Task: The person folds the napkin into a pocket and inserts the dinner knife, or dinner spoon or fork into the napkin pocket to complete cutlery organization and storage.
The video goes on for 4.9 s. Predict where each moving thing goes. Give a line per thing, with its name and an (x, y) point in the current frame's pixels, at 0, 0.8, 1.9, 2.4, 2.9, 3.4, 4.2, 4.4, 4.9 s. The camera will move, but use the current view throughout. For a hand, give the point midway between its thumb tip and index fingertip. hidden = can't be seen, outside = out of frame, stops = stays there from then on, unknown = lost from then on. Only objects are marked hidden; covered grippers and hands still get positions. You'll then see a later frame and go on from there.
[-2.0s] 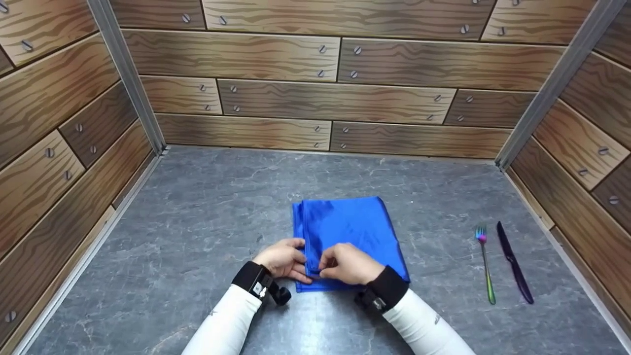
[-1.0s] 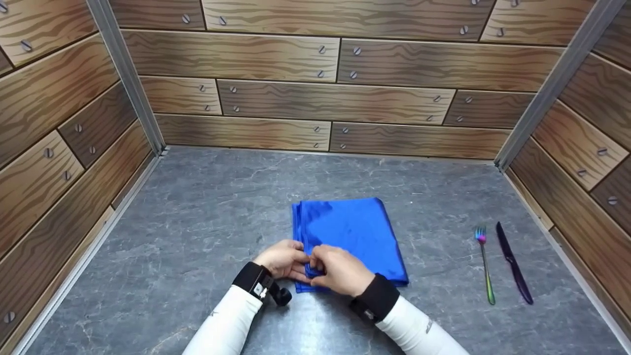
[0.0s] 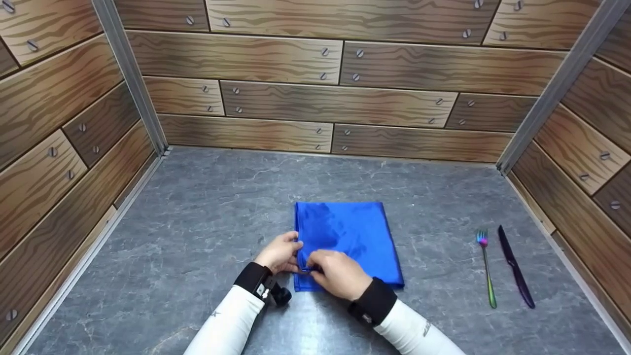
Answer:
left hand: (314, 243) (308, 249) (317, 215) (313, 214) (314, 215) (313, 214) (319, 272) (310, 278) (309, 280)
right hand: (319, 272) (316, 286) (355, 214) (393, 209) (379, 238) (401, 269) (397, 280) (397, 284) (400, 289)

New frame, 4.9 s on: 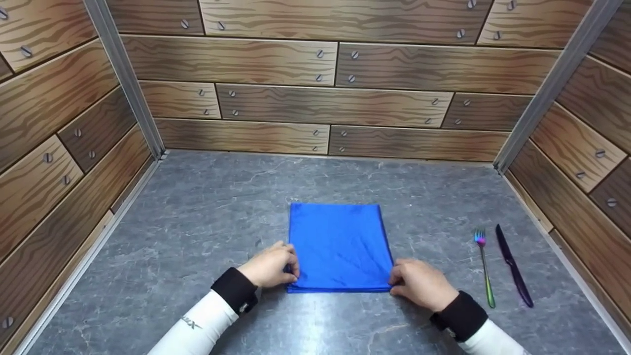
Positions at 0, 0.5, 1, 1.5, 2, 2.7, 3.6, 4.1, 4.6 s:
blue cloth napkin: (338, 247) (343, 244) (348, 248) (348, 249) (357, 253) (353, 247) (358, 253) stops
left hand: (307, 282) (335, 293) (329, 270) (298, 258) (341, 307) (373, 309) (312, 250) (312, 252) (316, 256)
right hand: (398, 290) (415, 253) (419, 240) (411, 240) (386, 215) (371, 205) (425, 253) stops

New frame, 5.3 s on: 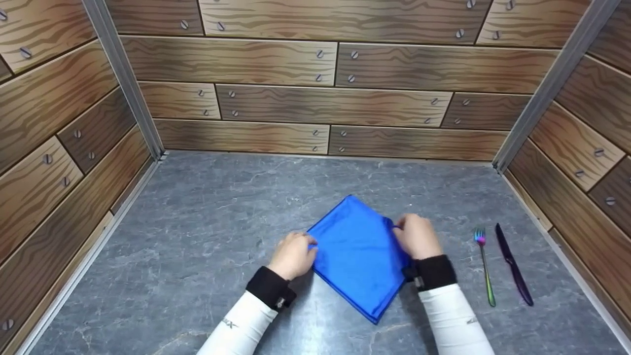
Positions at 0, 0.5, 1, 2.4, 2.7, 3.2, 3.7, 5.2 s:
left hand: (327, 250) (341, 246) (317, 239) (318, 251) (317, 256) (323, 256) stops
right hand: (401, 232) (341, 242) (343, 265) (335, 272) (335, 272) (341, 238) (346, 218) (347, 219)

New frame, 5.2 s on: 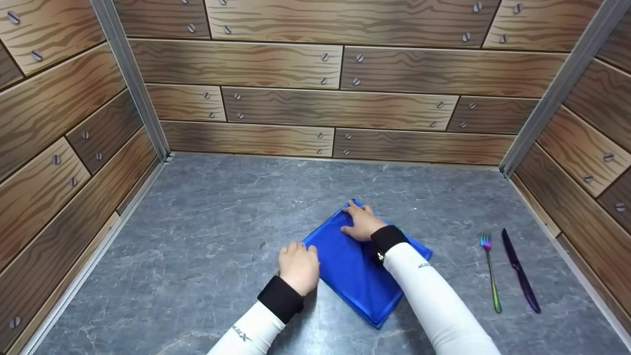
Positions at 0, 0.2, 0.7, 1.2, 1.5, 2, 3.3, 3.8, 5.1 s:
blue cloth napkin: (364, 258) (363, 258) (363, 259) (362, 259) (362, 257) (362, 257) (363, 256) (362, 251) (364, 246)
left hand: (326, 259) (330, 260) (334, 268) (334, 268) (333, 269) (334, 268) (335, 269) (340, 269) (318, 248)
right hand: (351, 222) (350, 222) (351, 223) (356, 217) (362, 271) (374, 312) (382, 314) (387, 292) (417, 257)

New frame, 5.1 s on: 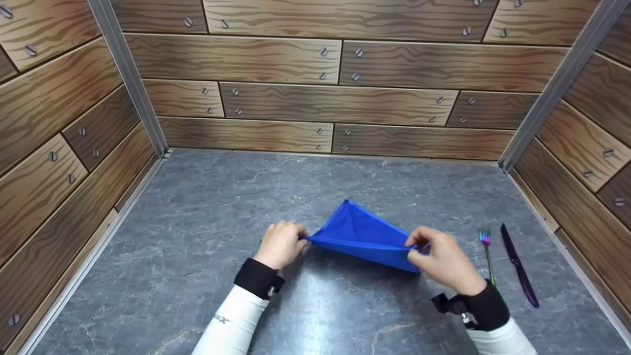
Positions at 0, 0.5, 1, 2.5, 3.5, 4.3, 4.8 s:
blue cloth napkin: (364, 242) (366, 243) (361, 289) (343, 268) (341, 255) (340, 248) (342, 239)
left hand: (318, 244) (318, 226) (305, 242) (309, 222) (307, 214) (325, 261) (328, 279)
right hand: (416, 253) (432, 242) (455, 260) (389, 227) (392, 223) (369, 258) (372, 252)

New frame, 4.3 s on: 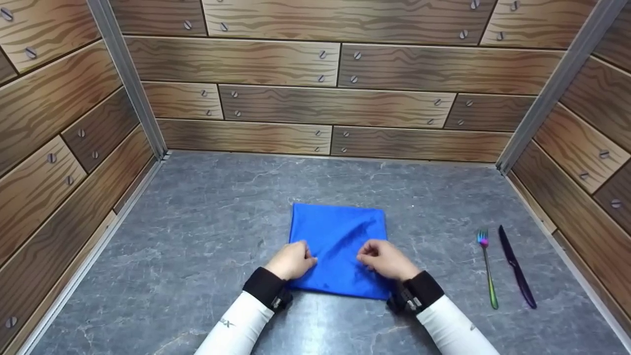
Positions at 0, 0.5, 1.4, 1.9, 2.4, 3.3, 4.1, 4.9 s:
blue cloth napkin: (338, 249) (340, 240) (340, 237) (340, 235) (340, 233) (339, 232) (338, 235) (341, 252)
left hand: (323, 263) (326, 280) (326, 271) (329, 276) (314, 264) (311, 254) (308, 256) (309, 250)
right hand: (367, 260) (370, 254) (360, 272) (368, 269) (369, 263) (372, 258) (390, 270) (392, 261)

